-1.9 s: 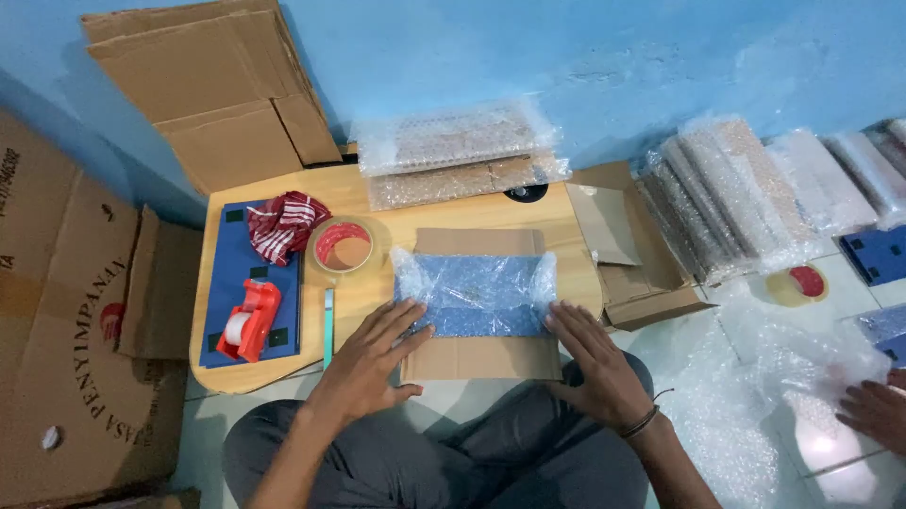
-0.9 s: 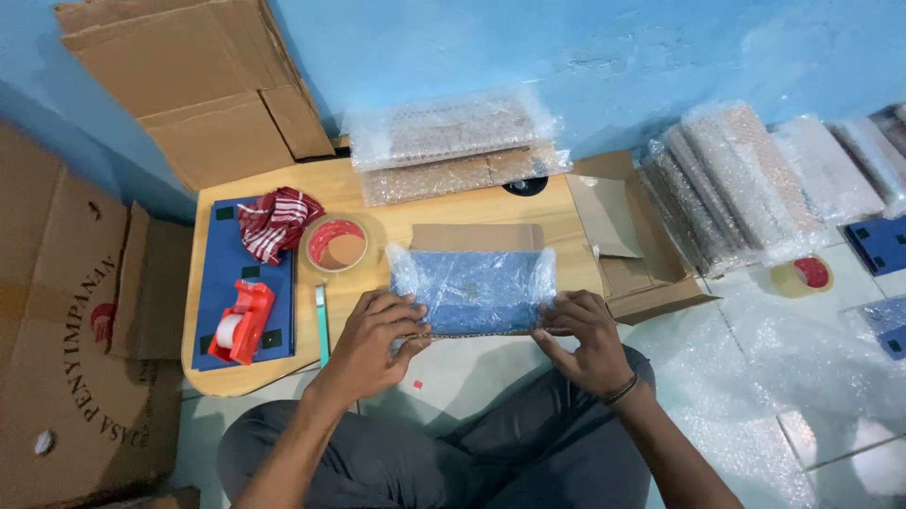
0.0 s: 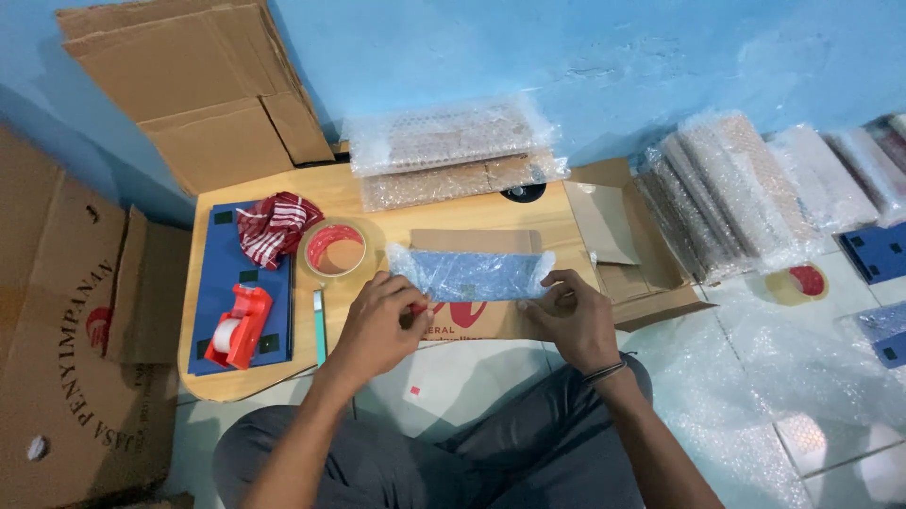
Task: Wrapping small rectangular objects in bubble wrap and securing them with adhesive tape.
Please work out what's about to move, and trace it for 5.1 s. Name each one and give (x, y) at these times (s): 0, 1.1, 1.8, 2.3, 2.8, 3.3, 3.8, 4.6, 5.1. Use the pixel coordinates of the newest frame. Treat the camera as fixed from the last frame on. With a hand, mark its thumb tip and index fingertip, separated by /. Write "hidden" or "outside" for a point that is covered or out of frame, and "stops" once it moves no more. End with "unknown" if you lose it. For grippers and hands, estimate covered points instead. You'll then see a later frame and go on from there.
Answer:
left hand: (426, 312)/(425, 314) (427, 346)/(457, 306) (483, 296)/(475, 216) (471, 291)/(466, 234) (471, 288)/(467, 237) (470, 279)/(474, 254) (487, 314)/(471, 276) (466, 341)/(475, 275) (482, 309)/(469, 272)
right hand: (525, 307)/(542, 289) (470, 347)/(477, 302) (484, 337)/(480, 300) (484, 337)/(481, 297) (486, 337)/(481, 298) (479, 336)/(478, 307) (482, 334)/(479, 302) (486, 350)/(502, 257) (486, 302)/(498, 266)

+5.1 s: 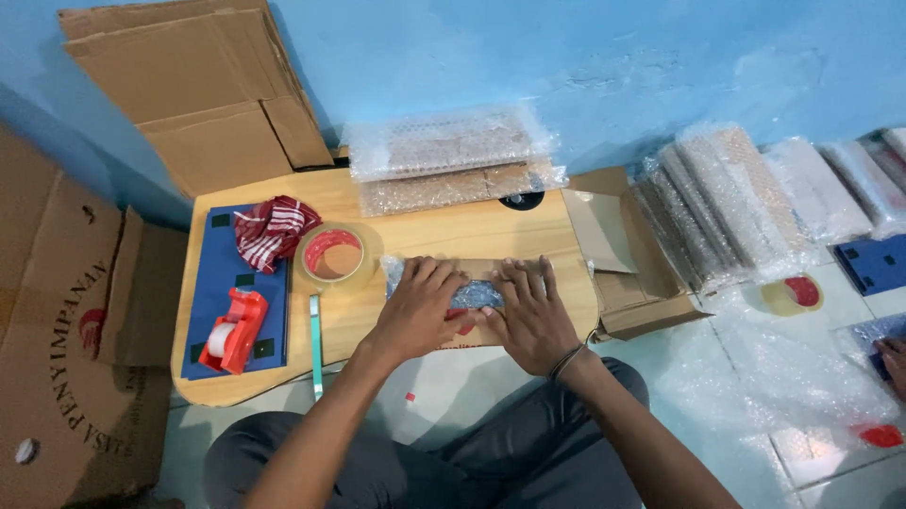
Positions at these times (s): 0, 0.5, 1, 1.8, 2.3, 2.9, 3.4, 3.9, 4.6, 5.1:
clear packing tape roll with red core: (335, 254) (335, 254) (335, 254) (335, 254) (337, 249) (476, 193) (491, 208) (504, 214) stops
left hand: (478, 318)/(466, 281) (472, 294)/(464, 289) (458, 289)/(459, 268) (463, 297)/(445, 271) (377, 287)/(355, 263) (453, 228)/(448, 203) (464, 226)/(464, 203) (481, 244)/(485, 218) (490, 251)/(494, 231) (489, 245)/(493, 230)
right hand: (482, 312)/(495, 275) (480, 306)/(494, 277) (478, 304)/(473, 265) (468, 309)/(478, 271) (468, 309)/(478, 271) (469, 312)/(478, 275) (468, 312)/(482, 278) (554, 205)/(543, 205) (517, 239)/(507, 223) (512, 237)/(502, 221)

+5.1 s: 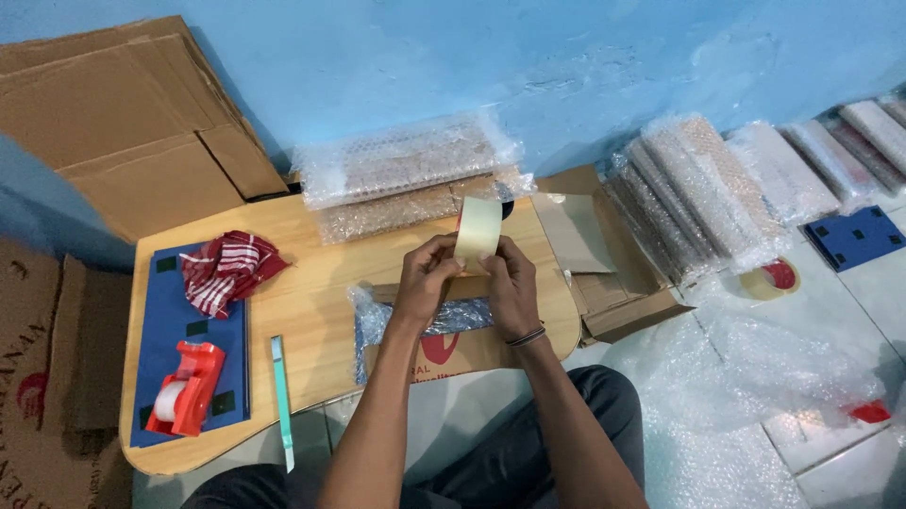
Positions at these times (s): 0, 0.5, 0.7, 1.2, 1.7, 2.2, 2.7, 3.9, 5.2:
clear packing tape roll with red core: (477, 233) (475, 236) (479, 238) (478, 232) (463, 225) (453, 225) (452, 226) (453, 226) (463, 226)
left hand: (461, 265)/(464, 249) (458, 275)/(467, 244) (461, 279)/(473, 235) (478, 273)/(471, 237) (471, 265)/(460, 232) (463, 263)/(455, 230) (462, 262)/(458, 231) (461, 264)/(457, 230) (469, 261)/(457, 228)
right hand: (485, 257)/(472, 240) (482, 251)/(474, 234) (485, 246)/(483, 228) (486, 258)/(491, 226) (471, 252)/(503, 226) (471, 248)/(473, 248) (472, 256)/(473, 255) (469, 248)/(473, 244) (476, 254)/(508, 225)

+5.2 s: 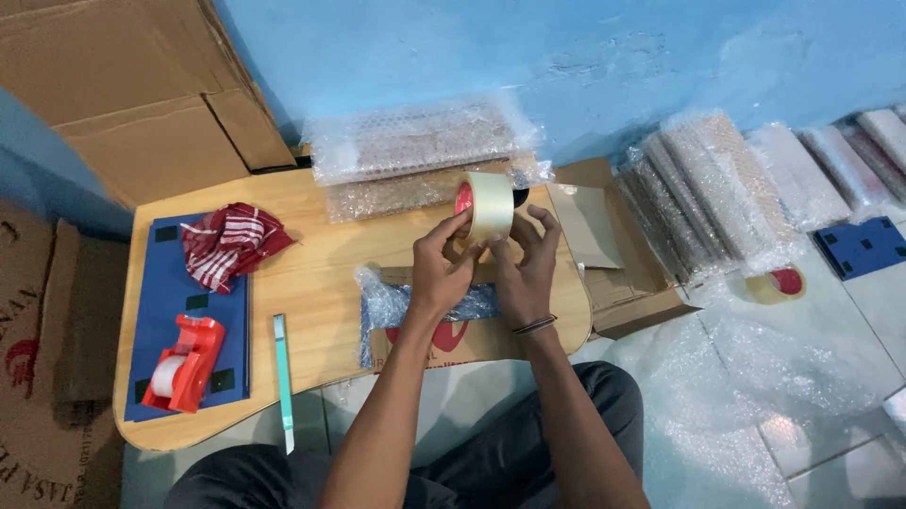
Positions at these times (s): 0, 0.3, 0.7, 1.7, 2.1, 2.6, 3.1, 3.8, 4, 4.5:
left hand: (486, 245)/(476, 210) (481, 238)/(475, 214) (463, 236)/(473, 223) (470, 249)/(478, 228) (475, 251)/(480, 230) (476, 249)/(480, 226) (482, 254)/(485, 233) (476, 245)/(479, 225) stops
right hand: (495, 239)/(530, 210) (493, 244)/(527, 211) (482, 248)/(518, 218) (506, 242)/(527, 222) (513, 244)/(536, 223) (519, 248)/(540, 223) (522, 244)/(550, 227) (556, 215)/(543, 229) (578, 249)/(572, 267) (592, 293)/(594, 298)

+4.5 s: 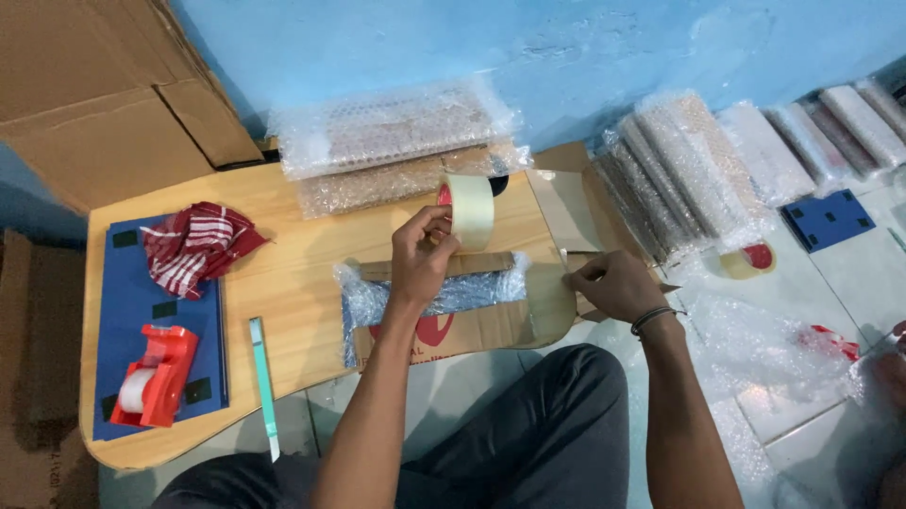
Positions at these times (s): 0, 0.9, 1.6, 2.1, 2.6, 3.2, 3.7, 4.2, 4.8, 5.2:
right hand: (575, 280)/(577, 284) (579, 287)/(571, 286) (505, 225)/(512, 232) (487, 217)/(486, 204) (491, 228)/(488, 203) (494, 223)/(481, 209) (494, 229)/(481, 200) (498, 230)/(480, 211) (487, 213)/(482, 196) (482, 224)/(480, 196)

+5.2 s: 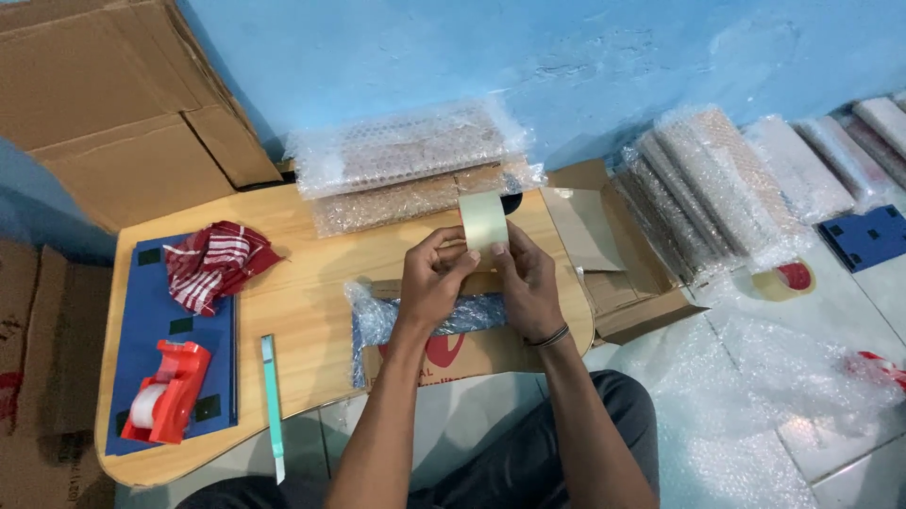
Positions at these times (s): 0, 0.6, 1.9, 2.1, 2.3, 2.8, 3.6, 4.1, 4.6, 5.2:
clear packing tape roll with red core: (484, 228) (473, 225) (473, 236) (473, 237) (476, 238) (476, 237) (469, 237) (471, 236) (469, 237) (478, 234)
left hand: (476, 255)/(478, 233) (458, 256)/(465, 235) (455, 251)/(466, 241) (455, 244)/(465, 238) (456, 237)/(469, 237) (454, 255)/(467, 243) (449, 244)/(459, 242) (450, 252)/(462, 244) (451, 246)/(460, 244) (450, 229)/(458, 227)
right hand: (495, 244)/(494, 216) (483, 249)/(486, 214) (484, 254)/(488, 221) (483, 255)/(487, 222) (488, 247)/(489, 220) (485, 244)/(489, 219) (479, 255)/(484, 221) (484, 250)/(488, 221) (480, 255)/(486, 224) (490, 242)/(494, 217)

